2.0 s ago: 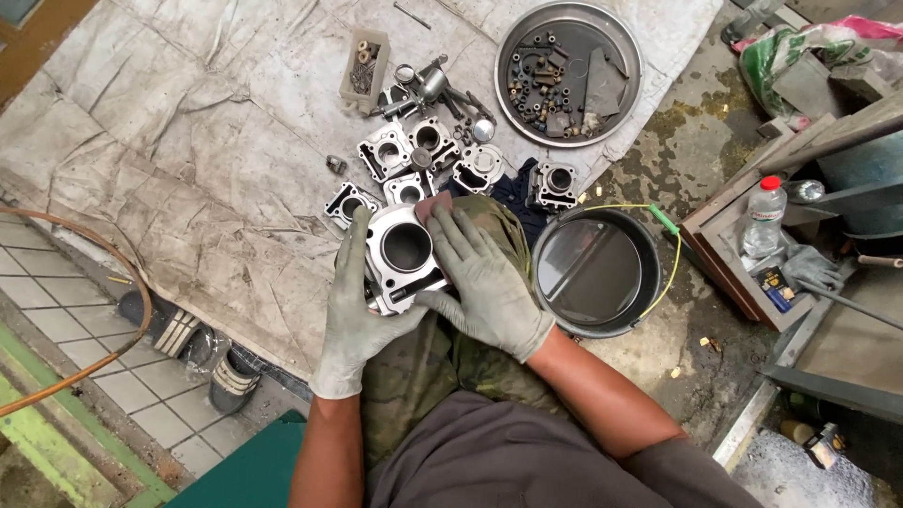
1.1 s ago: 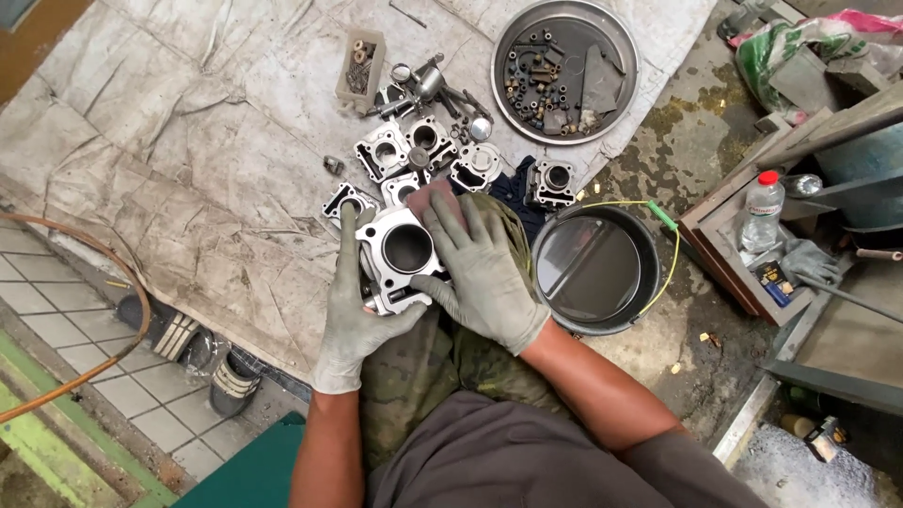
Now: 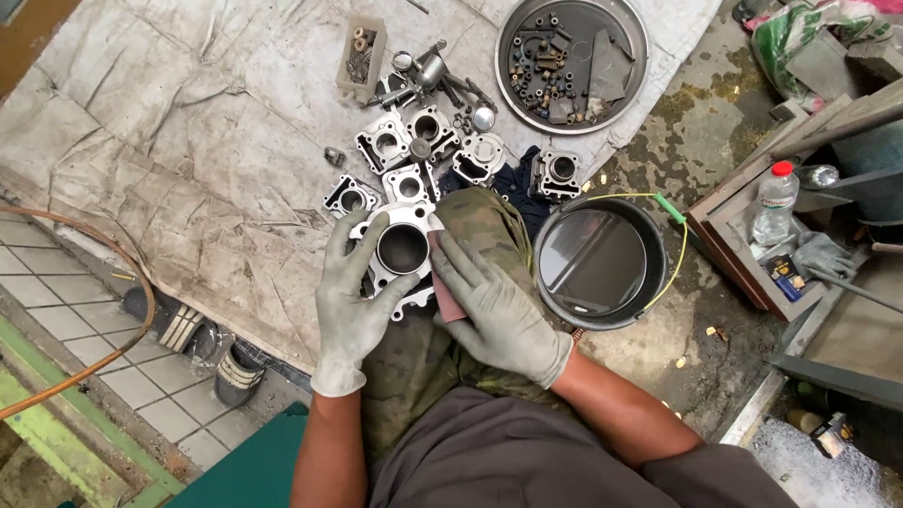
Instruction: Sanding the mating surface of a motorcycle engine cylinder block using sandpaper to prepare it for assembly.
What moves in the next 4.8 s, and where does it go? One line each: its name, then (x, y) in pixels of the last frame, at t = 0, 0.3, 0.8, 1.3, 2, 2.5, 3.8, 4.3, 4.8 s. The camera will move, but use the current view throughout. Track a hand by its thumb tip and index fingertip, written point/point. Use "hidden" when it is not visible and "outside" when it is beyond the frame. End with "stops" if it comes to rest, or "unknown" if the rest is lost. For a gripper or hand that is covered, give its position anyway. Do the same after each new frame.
silver engine cylinder block: (402, 258) (412, 262) (419, 268) stops
reddish-brown sandpaper piece: (443, 277) (457, 277) (452, 233) (450, 220) (453, 225) (445, 209) (457, 239) (452, 219) (446, 210)
left hand: (421, 276)/(384, 218) (427, 279)/(390, 222) (436, 284)/(403, 227) stops
right hand: (435, 325)/(428, 253) (453, 304)/(439, 257) (443, 287)/(441, 229) (421, 319)/(439, 225) (421, 319)/(439, 222) (414, 307)/(432, 208) (426, 322)/(442, 230) (420, 305)/(436, 213) (421, 293)/(427, 209)

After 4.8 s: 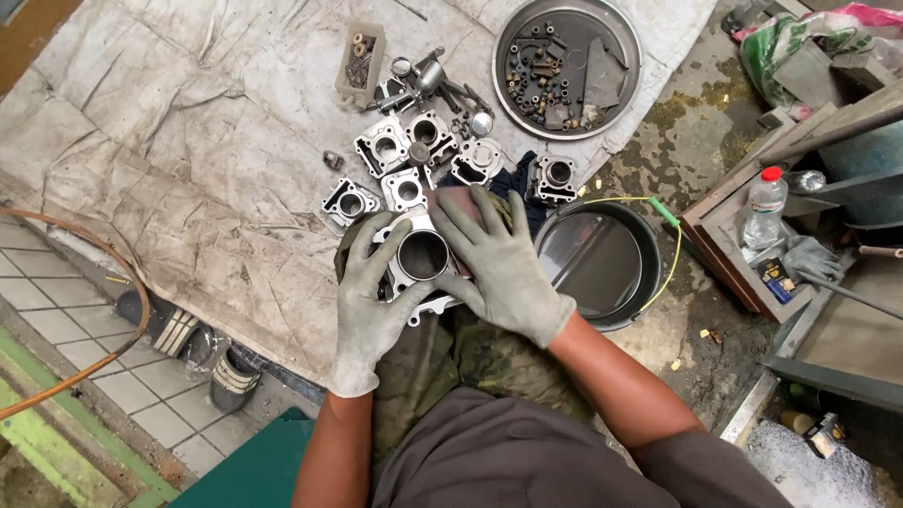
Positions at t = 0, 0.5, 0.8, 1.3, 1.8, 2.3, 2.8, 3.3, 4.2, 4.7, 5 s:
reddish-brown sandpaper piece: (450, 209) (447, 200) (465, 247) (462, 241) (465, 248) (464, 231) (467, 251) (469, 242) (448, 209) (453, 216) (455, 226)
right hand: (425, 290)/(431, 208) (421, 278)/(426, 201) (434, 320)/(442, 234) (430, 319)/(442, 228) (429, 322)/(447, 230) (429, 309)/(444, 218) (433, 320)/(448, 231) (483, 286)/(486, 256) (466, 268)/(438, 223) (453, 272)/(443, 230) (462, 285)/(446, 244)

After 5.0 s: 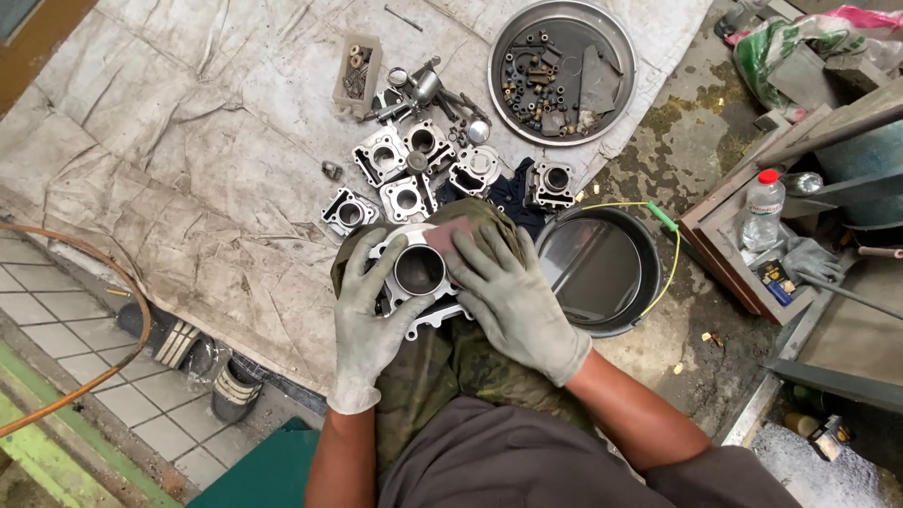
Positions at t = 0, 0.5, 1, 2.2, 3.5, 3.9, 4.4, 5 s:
reddish-brown sandpaper piece: (449, 240) (450, 242) (440, 230) (461, 258) (466, 269) (465, 271) (460, 239) (465, 279)
right hand: (457, 298)/(440, 257) (459, 300)/(443, 259) (454, 278)/(434, 239) (463, 317)/(451, 275) (453, 320)/(452, 270) (453, 322)/(453, 274) (446, 294)/(447, 250) (450, 332)/(447, 284)

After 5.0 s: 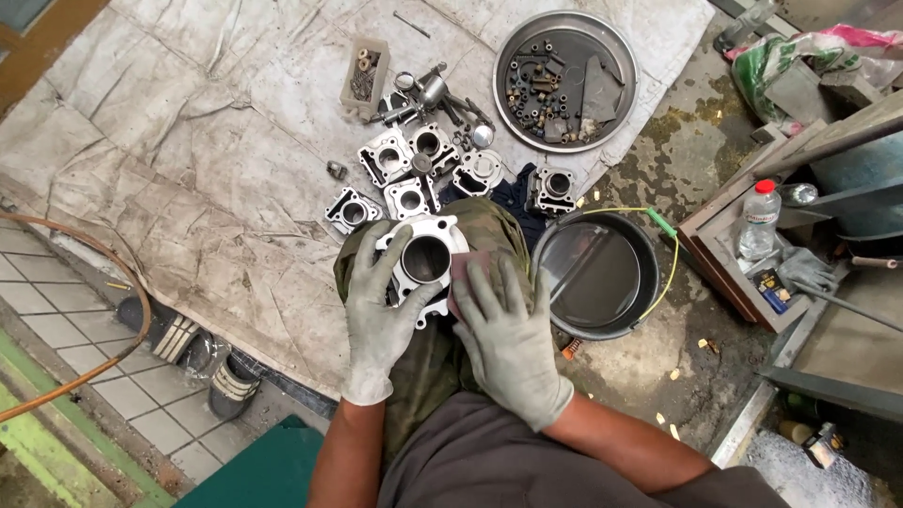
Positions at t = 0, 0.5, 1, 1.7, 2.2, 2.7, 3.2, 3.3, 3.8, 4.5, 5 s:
reddish-brown sandpaper piece: (471, 274) (473, 243) (519, 251) (475, 257) (477, 283) (476, 283) (472, 254) (466, 240) (475, 263) (453, 215) (447, 209)
right hand: (455, 325)/(453, 278) (460, 300)/(459, 255) (519, 310)/(518, 264) (465, 313)/(460, 264) (475, 338)/(472, 291) (472, 335)/(467, 289) (460, 306)/(458, 259) (453, 296)/(453, 250) (459, 320)/(456, 273) (448, 266)/(443, 224) (460, 258)/(442, 223)

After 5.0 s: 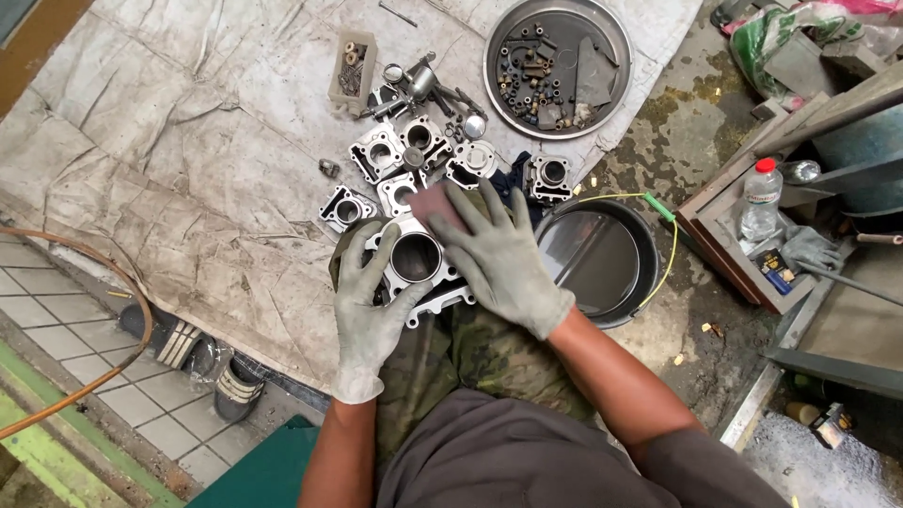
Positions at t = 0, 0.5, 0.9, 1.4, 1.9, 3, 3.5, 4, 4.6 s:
reddish-brown sandpaper piece: (433, 206) (429, 193) (433, 197) (430, 207) (426, 197) (445, 231) (441, 221) (426, 203) (461, 250)
right hand: (448, 255)/(430, 221) (440, 236)/(424, 203) (442, 246)/(430, 211) (443, 253)/(427, 214) (441, 242)/(425, 205) (456, 281)/(439, 245) (455, 269)/(438, 235) (444, 253)/(422, 216) (455, 304)/(442, 256)

